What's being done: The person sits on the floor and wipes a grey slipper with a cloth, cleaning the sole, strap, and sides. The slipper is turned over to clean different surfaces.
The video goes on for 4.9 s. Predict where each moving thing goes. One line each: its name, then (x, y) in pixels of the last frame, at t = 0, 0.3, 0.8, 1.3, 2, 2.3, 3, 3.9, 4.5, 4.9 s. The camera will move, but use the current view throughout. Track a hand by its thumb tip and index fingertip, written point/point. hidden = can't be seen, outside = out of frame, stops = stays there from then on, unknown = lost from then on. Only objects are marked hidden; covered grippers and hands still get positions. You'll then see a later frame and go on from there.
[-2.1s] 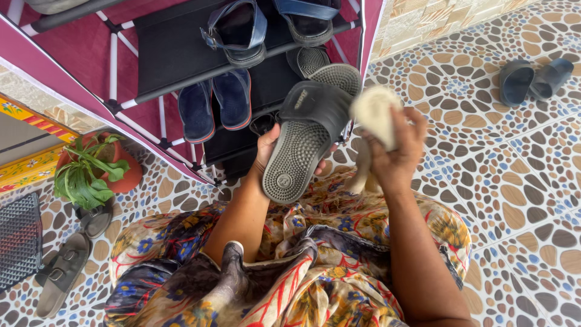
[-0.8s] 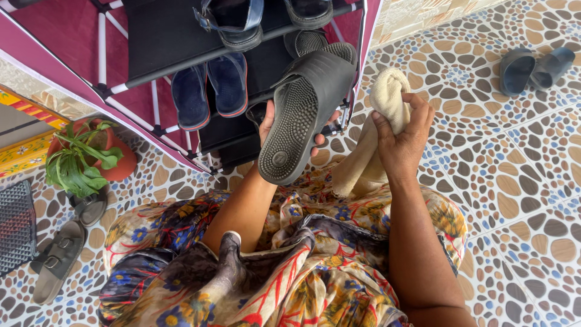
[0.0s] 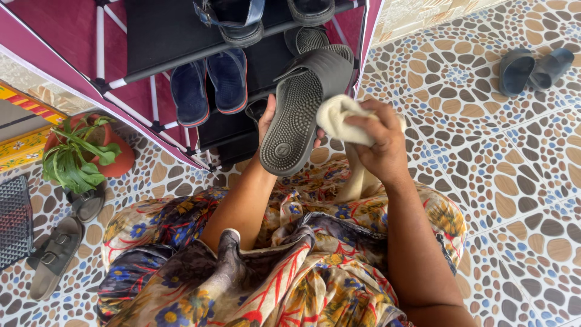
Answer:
grey Bata slide slipper: (304, 111) (309, 107) (314, 87) (325, 86) (363, 101) (366, 104) (354, 100) (319, 89) (327, 83) (335, 85)
cream cloth: (348, 129) (355, 123) (386, 139) (370, 162) (372, 161) (364, 169) (365, 165) (405, 139) (392, 142) (371, 174)
left hand: (269, 93)/(312, 93) (271, 89)/(325, 96) (292, 94)/(324, 98) (323, 104)/(323, 95) (368, 134)/(352, 103) (367, 133)/(350, 104) (346, 113)/(343, 106) (280, 81)/(334, 88) (282, 91)/(339, 91) (286, 94)/(344, 95)
right hand: (344, 140)/(346, 120) (352, 136)/(360, 113) (416, 105)/(417, 90) (373, 125)/(374, 111) (390, 117)/(396, 117) (371, 123)/(380, 119) (357, 144)/(360, 124) (458, 107)/(441, 94) (411, 105)/(420, 99) (377, 130)/(371, 116)

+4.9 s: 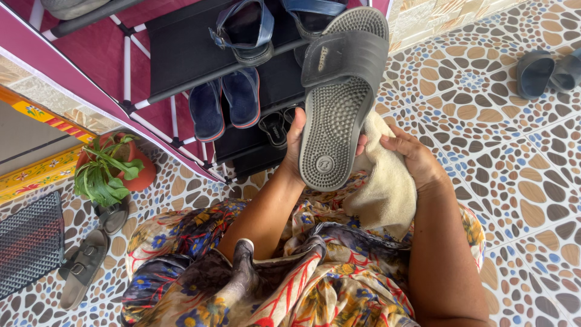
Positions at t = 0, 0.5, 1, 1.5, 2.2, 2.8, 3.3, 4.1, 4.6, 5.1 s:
grey Bata slide slipper: (341, 96) (358, 105) (369, 100) (367, 97) (356, 93) (361, 94) (365, 96) (364, 94) (358, 89) (348, 85)
cream cloth: (383, 182) (368, 194) (414, 179) (417, 178) (411, 173) (380, 151) (371, 161) (378, 151) (385, 137) (371, 155)
left hand: (294, 108)/(350, 105) (328, 111)/(365, 120) (324, 121)/(367, 114) (319, 117)/(362, 117) (309, 115)/(349, 114) (322, 126)/(355, 114) (330, 129)/(352, 122) (332, 126)/(353, 116) (324, 110)/(354, 109) (314, 102)/(352, 102)
right hand: (386, 138)/(381, 124) (352, 149)/(370, 118) (334, 153)/(362, 113) (333, 155)/(354, 119) (330, 156)/(345, 126) (339, 151)/(360, 118) (345, 147)/(366, 122) (360, 142)/(376, 116) (375, 147)/(370, 121) (381, 147)/(370, 123)

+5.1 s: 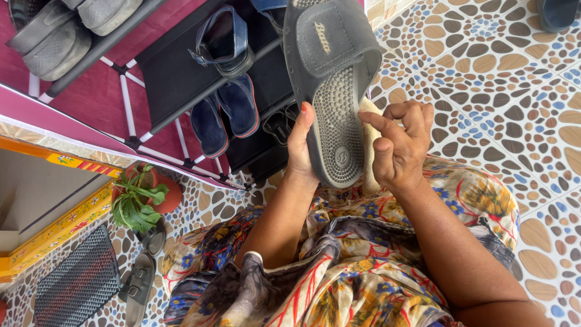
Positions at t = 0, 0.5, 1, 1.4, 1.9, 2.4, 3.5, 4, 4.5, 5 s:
grey Bata slide slipper: (332, 77) (337, 77) (339, 77) (331, 76) (328, 77) (325, 78) (314, 83) (310, 94) stops
cream cloth: (369, 145) (368, 147) (370, 151) (369, 147) (373, 129) (372, 126) (371, 142) (361, 154) (360, 151) (357, 140)
left hand: (301, 103)/(342, 93) (309, 104)/(345, 97) (311, 105)/(346, 98) (303, 103)/(343, 93) (296, 101)/(341, 92) (294, 99)/(341, 95) (279, 93)/(331, 84) (276, 93)/(323, 85) (273, 94)/(318, 83) (272, 95)/(321, 90)
right hand: (376, 136)/(363, 112) (375, 133)/(364, 109) (370, 132)/(363, 108) (374, 134)/(362, 112) (360, 147)/(352, 118) (349, 159)/(340, 125) (393, 137)/(365, 114) (372, 137)/(351, 120) (377, 144)/(352, 132) (349, 174)/(351, 145)

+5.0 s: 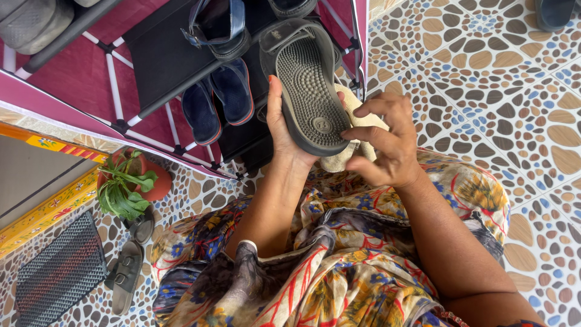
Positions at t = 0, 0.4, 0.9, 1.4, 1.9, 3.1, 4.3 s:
grey Bata slide slipper: (304, 84) (311, 86) (323, 83) (336, 83) (348, 82) (334, 78) (313, 82)
cream cloth: (356, 129) (358, 129) (362, 134) (368, 135) (410, 140) (368, 130) (364, 138)
left hand: (267, 80)/(319, 76) (270, 79)/(325, 74) (284, 77)/(335, 78) (293, 77)/(342, 79) (302, 81)/(352, 82) (295, 77)/(344, 74) (275, 77)/(325, 71)
right hand: (347, 164)/(349, 134) (338, 178)/(342, 141) (334, 200)/(329, 154) (335, 190)/(323, 139) (339, 174)/(333, 114) (350, 165)/(390, 71) (348, 172)/(376, 87)

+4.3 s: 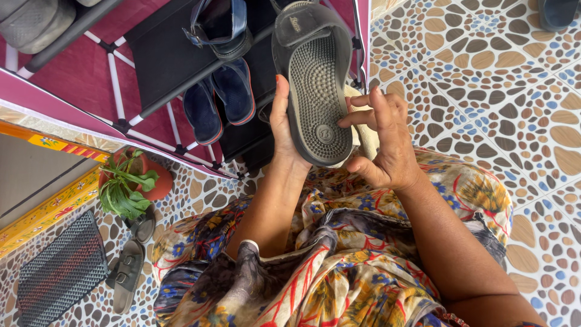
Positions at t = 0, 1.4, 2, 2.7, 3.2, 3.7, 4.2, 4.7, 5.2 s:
grey Bata slide slipper: (313, 82) (297, 56) (308, 58) (337, 71) (361, 90) (336, 74) (351, 80) (331, 71) (328, 74)
cream cloth: (363, 138) (376, 113) (393, 106) (378, 136) (380, 159) (410, 112) (398, 132) (388, 132) (378, 127)
left hand: (275, 77)/(325, 70) (246, 81)/(317, 53) (260, 80)/(332, 63) (272, 84)/(339, 74) (296, 94)/(353, 96) (280, 87)/(344, 76) (292, 90)/(353, 83) (283, 81)/(338, 74) (274, 86)/(331, 78)
right hand: (346, 172)/(375, 87) (387, 95)/(396, 69) (426, 75)/(408, 60) (400, 100)/(379, 89) (377, 114)/(381, 84) (402, 87)/(420, 92) (426, 72)/(423, 93) (405, 95)/(396, 97) (393, 102)/(379, 86)

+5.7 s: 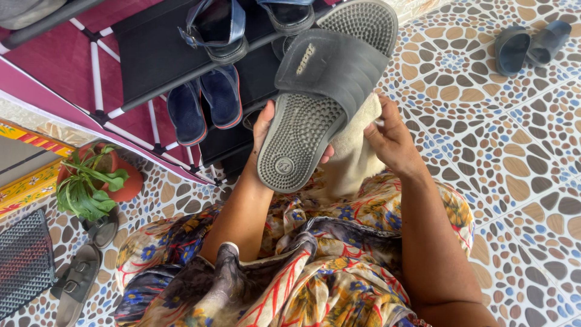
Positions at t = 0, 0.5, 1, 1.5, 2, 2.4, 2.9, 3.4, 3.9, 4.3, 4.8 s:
grey Bata slide slipper: (324, 94) (294, 81) (315, 87) (344, 99) (335, 122) (324, 123) (294, 103) (312, 119) (309, 98) (266, 85) (266, 79)
cream cloth: (352, 150) (355, 145) (349, 167) (365, 169) (373, 169) (359, 173) (380, 143) (339, 159) (306, 177) (358, 161) (345, 132)
left hand: (265, 98)/(321, 98) (250, 90)/(313, 81) (317, 125)/(311, 95) (338, 161)/(330, 94) (311, 171)/(318, 91) (309, 154)/(318, 86) (320, 135)/(265, 66) (307, 141)/(289, 83) (258, 103)/(323, 88) (223, 103)/(285, 71) (216, 100)/(270, 66)
right hand: (367, 125)/(366, 99) (367, 120)/(374, 111) (342, 145)/(345, 127) (367, 129)/(372, 116) (370, 130)/(376, 118) (349, 137)/(357, 127) (404, 109)/(387, 91) (340, 121)/(348, 109) (311, 180)/(312, 166) (382, 143)/(385, 129) (347, 132)/(344, 112)

